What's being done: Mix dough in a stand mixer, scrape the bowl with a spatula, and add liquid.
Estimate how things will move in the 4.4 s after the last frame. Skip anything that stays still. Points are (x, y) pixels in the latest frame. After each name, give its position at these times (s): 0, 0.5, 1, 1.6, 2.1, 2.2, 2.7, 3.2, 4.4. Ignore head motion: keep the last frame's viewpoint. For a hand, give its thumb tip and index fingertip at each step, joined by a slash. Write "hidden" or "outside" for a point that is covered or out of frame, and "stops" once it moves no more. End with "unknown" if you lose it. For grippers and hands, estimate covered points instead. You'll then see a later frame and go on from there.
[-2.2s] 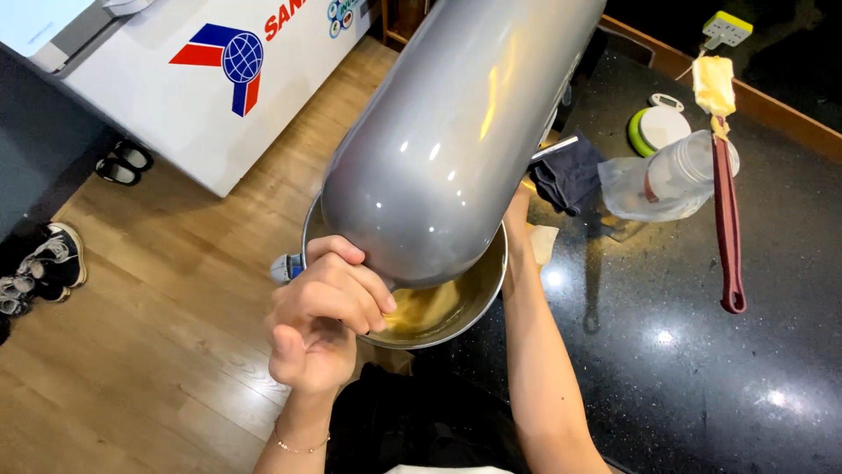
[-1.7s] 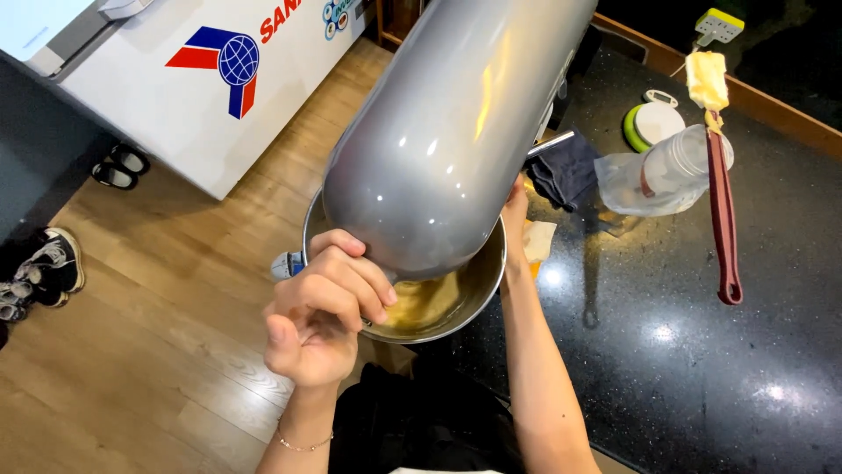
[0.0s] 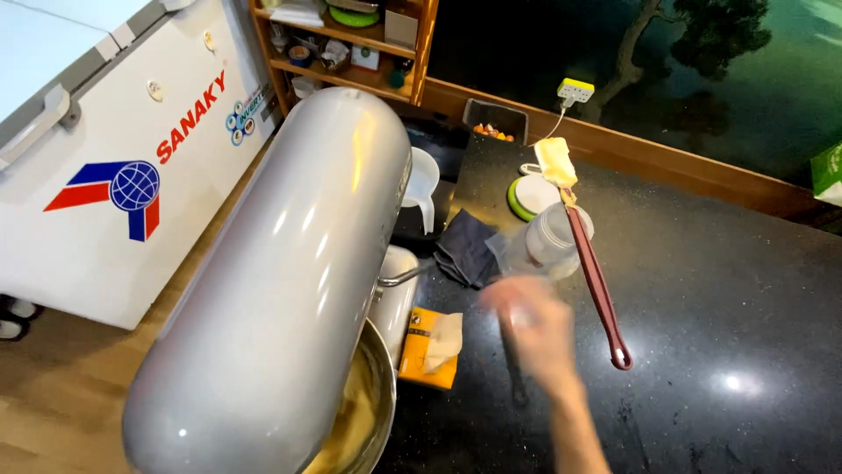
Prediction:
red-handled spatula: (587, 253) (617, 233) (536, 274) (400, 343) (385, 306) (392, 305) (447, 339) (368, 444) outside
silver stand mixer head: hidden (312, 164) (365, 190) stops
right hand: (492, 308)/(497, 303) (608, 285)/(598, 282) unknown

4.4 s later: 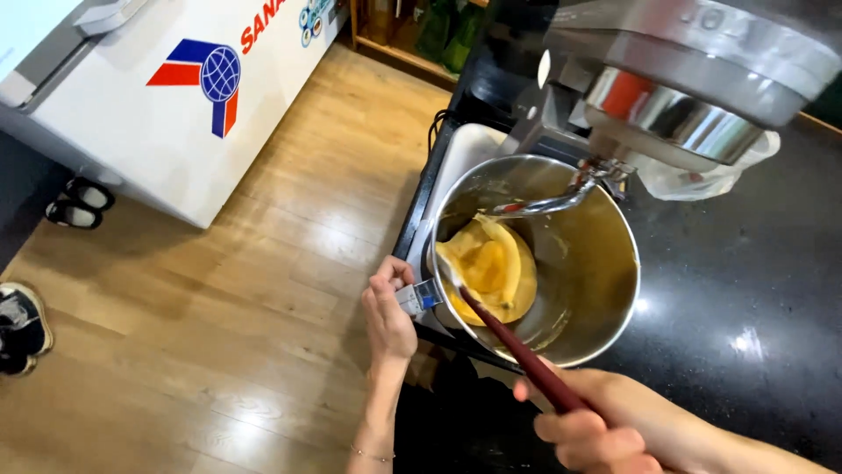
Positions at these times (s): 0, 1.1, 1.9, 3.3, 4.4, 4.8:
red-handled spatula: (533, 366) (694, 309) (738, 307) (653, 283) (566, 328) (690, 274)
left hand: (371, 280)/(407, 288) (359, 284)/(397, 292) (344, 295)/(384, 305) (357, 274)/(392, 288) (370, 278)/(403, 294) (364, 288)/(398, 299)
right hand: (547, 369)/(525, 390) (642, 294)/(605, 309) (814, 309)/(723, 316) (686, 287)/(657, 282) (575, 325)/(523, 322) (656, 268)/(601, 278)

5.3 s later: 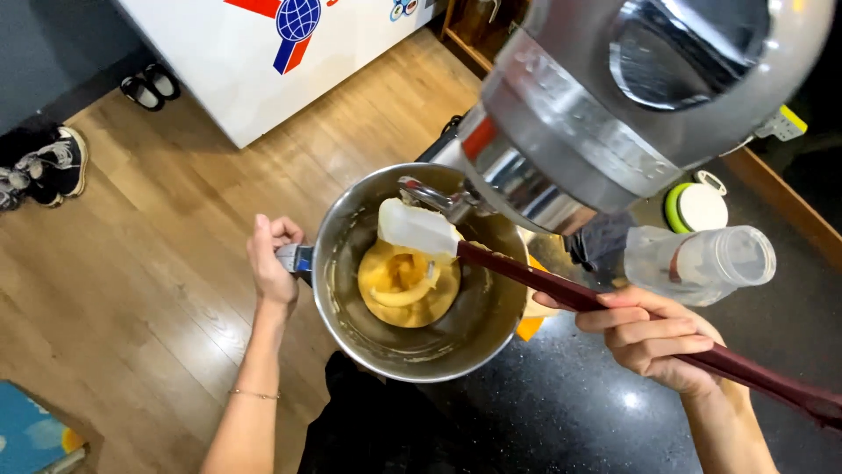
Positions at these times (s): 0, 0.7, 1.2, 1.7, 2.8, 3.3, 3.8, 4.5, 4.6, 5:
red-handled spatula: (592, 303) (643, 385) (795, 358) (739, 279) (827, 319) stops
silver stand mixer head: (645, 92) (645, 92) (645, 92) (598, 100) (468, 197) (490, 152) stops
left hand: (256, 218)/(297, 248) (255, 214)/(292, 247) (351, 59)/(360, 62) outside/(626, 105) (363, 376)/(329, 408) (212, 343)/(295, 341) (199, 337)/(283, 337) (446, 447)/(456, 423) outside outside
right hand: (616, 292)/(542, 296) (665, 429)/(614, 388) (734, 374)/(784, 361) (707, 272)/(756, 267) (590, 161)/(573, 190) (489, 214)/(502, 204) (510, 197)/(489, 223) (701, 346)/(665, 325) outside/(827, 448) outside

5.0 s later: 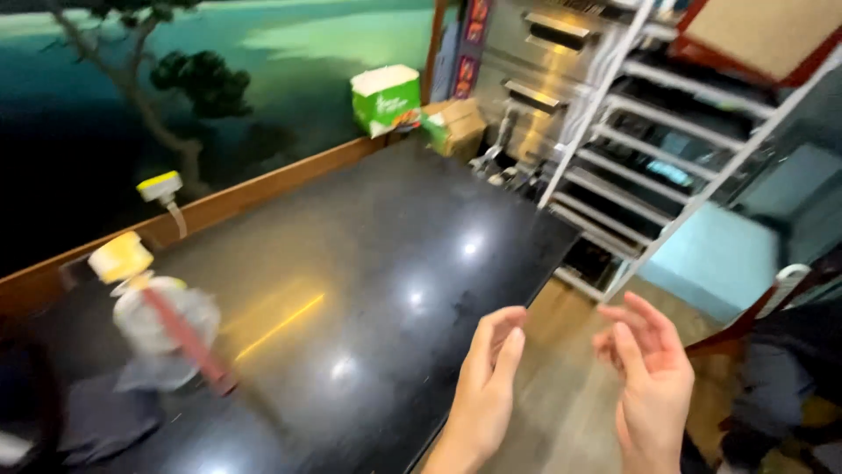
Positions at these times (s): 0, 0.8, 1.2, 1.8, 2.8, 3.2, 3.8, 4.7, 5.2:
left hand: (515, 338)/(520, 319) (505, 313)/(495, 296) (486, 290)/(492, 312) outside outside outside outside outside outside
right hand: (623, 325)/(620, 298) (653, 318)/(597, 311) (541, 260)/(533, 243) (375, 237)/(336, 247) outside outside outside outside (122, 467)/(129, 426)

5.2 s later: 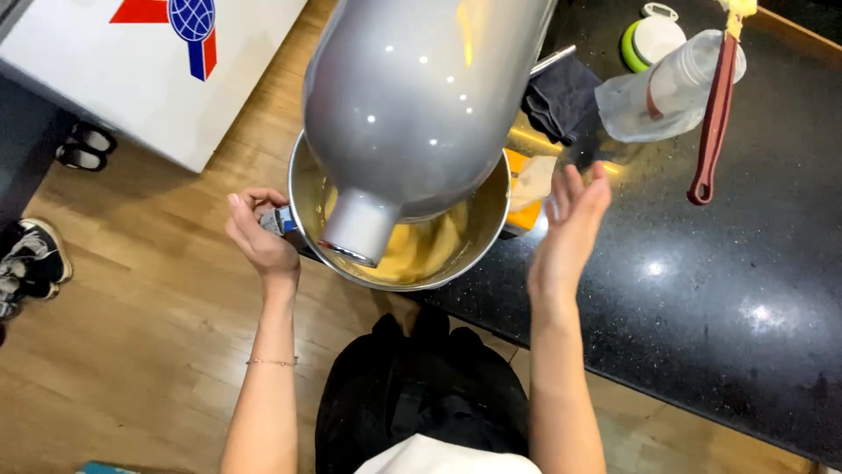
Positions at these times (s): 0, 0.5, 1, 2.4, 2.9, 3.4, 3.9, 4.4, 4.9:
right hand: (603, 189)/(599, 163) (622, 188)/(620, 171) (499, 110)/(502, 96) (490, 133)/(491, 136) (491, 134)/(486, 122) stops

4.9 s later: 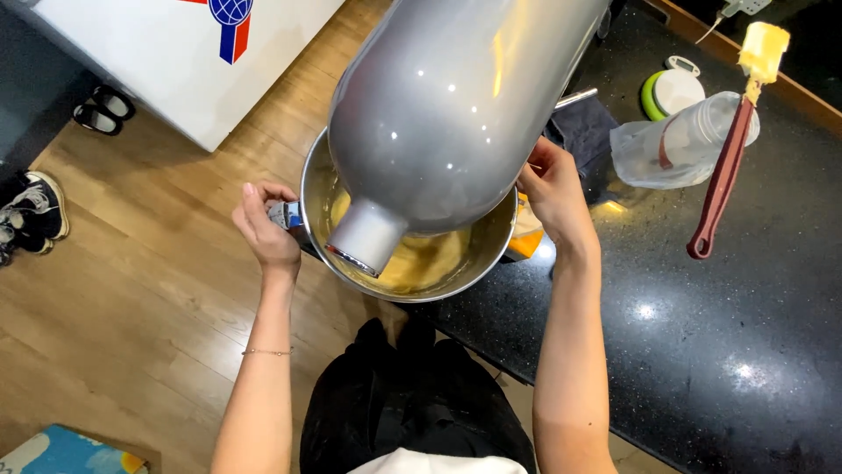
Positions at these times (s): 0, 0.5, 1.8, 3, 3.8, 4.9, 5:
left hand: (245, 187)/(290, 200) (245, 186)/(290, 201) (243, 191)/(290, 205) (309, 301)/(371, 297) (300, 304)/(368, 302) (391, 283)/(371, 313) (394, 279)/(371, 312)
right hand: (507, 156)/(501, 147) (508, 155)/(505, 155) (509, 157)/(514, 170) (493, 145)/(501, 137) (485, 151)/(497, 137) (582, 189)/(562, 203) (654, 193)/(652, 197)

